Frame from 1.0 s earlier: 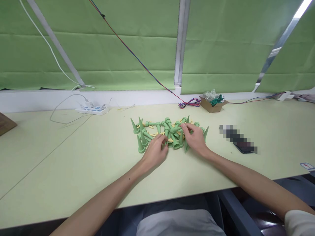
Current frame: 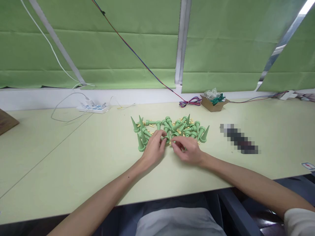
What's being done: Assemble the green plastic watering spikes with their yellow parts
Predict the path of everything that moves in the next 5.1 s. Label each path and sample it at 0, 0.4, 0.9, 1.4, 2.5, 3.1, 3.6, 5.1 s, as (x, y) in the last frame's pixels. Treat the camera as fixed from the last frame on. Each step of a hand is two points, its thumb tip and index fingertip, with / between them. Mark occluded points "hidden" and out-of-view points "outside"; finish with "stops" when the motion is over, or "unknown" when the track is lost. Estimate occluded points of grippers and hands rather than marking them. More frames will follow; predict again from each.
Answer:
green plastic watering spike: (141, 144) (141, 144) (141, 144) hidden (142, 147) (141, 149) (139, 151) (157, 147)
left hand: (165, 139)/(168, 137) (165, 146)/(169, 142) (165, 147)/(168, 142) (155, 131)/(157, 126) (142, 144)/(138, 148) (165, 131)/(161, 134) (146, 137)/(138, 141) (165, 138)/(160, 141)
right hand: (174, 144)/(171, 144) (171, 149)/(168, 151) (171, 149)/(171, 153) (167, 155)/(169, 159) (158, 148)/(152, 147) (167, 152)/(161, 153) (168, 152)/(164, 153) (167, 145)/(170, 152)

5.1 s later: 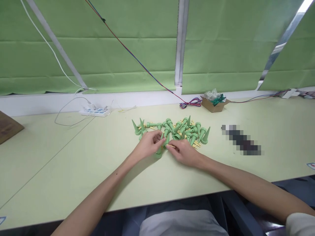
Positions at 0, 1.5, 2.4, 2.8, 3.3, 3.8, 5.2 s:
green plastic watering spike: (159, 149) (166, 148) (167, 143) (164, 144) stops
left hand: (166, 140)/(162, 143) (169, 151)/(162, 153) (167, 139)/(168, 140) (165, 135)/(167, 136) (166, 135)/(167, 136) (167, 136)/(167, 138) (169, 140)/(166, 140)
right hand: (168, 147)/(172, 154) (170, 149)/(173, 154) (172, 143)/(170, 147) (174, 140)/(170, 142) (173, 141)/(169, 143) stops

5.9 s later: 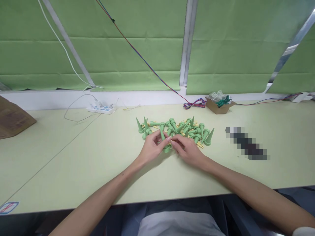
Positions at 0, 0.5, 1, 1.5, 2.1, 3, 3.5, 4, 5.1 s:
green plastic watering spike: (165, 143) (166, 142) (168, 140) (170, 139) (174, 142) (174, 140) (172, 142) (172, 140) (172, 138)
small yellow valve part: (171, 141) (173, 141) (175, 139) stops
left hand: (172, 138)/(168, 140) (172, 141)/(170, 141) (170, 143)/(172, 133) (166, 133)/(164, 149) (174, 142)/(168, 147) (169, 136)/(168, 140) (170, 136)/(166, 152) (173, 142)/(171, 147) (173, 142)/(170, 136)
right hand: (173, 142)/(171, 145) (174, 142)/(178, 149) (176, 138)/(180, 147) (179, 135)/(180, 143) (179, 135)/(182, 144) (180, 134)/(181, 142) (178, 137)/(179, 144) (178, 137)/(183, 146) (178, 135)/(180, 143)

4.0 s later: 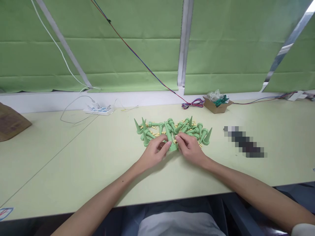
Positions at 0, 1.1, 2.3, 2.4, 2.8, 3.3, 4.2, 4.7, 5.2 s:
left hand: (171, 142)/(169, 148) (171, 142)/(168, 137) (174, 148)/(166, 149) (172, 147)/(170, 147) (170, 145)/(174, 142) (170, 139)/(169, 147) (173, 144)/(170, 147) (171, 144)/(170, 146) (171, 143)/(173, 140)

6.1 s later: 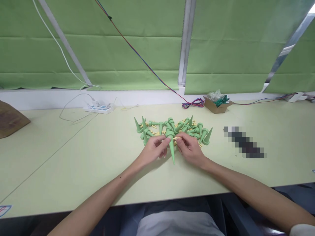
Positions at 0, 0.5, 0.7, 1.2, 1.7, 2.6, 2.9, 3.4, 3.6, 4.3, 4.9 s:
green plastic watering spike: (171, 144) (173, 141) (173, 141) (173, 137) (170, 140) (172, 144) (172, 142) (173, 140) (174, 139) (171, 143) (173, 144)
left hand: (172, 139)/(165, 150) (176, 147)/(168, 147) (176, 146)/(172, 142) (175, 143)/(171, 149) (169, 136)/(174, 151) (171, 140)/(169, 149) (174, 144)/(172, 146) (172, 144)/(170, 148) (172, 142)/(170, 137) (170, 137)/(170, 153) (176, 145)/(171, 144)
right hand: (176, 139)/(175, 144) (178, 137)/(184, 147) (179, 137)/(183, 148) (180, 137)/(183, 147) (178, 139)/(179, 147) (178, 139)/(180, 147) (177, 137)/(185, 146) (178, 136)/(184, 147) (178, 135)/(184, 146) (176, 139)/(178, 148) (178, 137)/(182, 148)

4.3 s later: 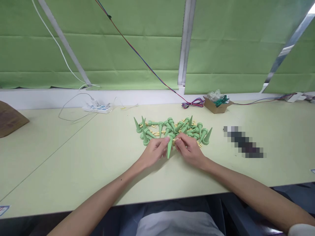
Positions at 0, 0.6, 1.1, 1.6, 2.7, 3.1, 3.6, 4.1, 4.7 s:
left hand: (169, 137)/(170, 153) (176, 145)/(171, 144) (173, 147)/(174, 146) (172, 141)/(169, 146) (174, 145)/(170, 147) (173, 143)/(172, 138) (169, 136)/(170, 152) (174, 142)/(169, 147) (173, 144)/(170, 138)
right hand: (176, 139)/(178, 147) (178, 137)/(181, 148) (179, 137)/(182, 154) (179, 137)/(181, 148) (176, 138)/(182, 150) (177, 136)/(182, 147) (176, 137)/(179, 147) stops

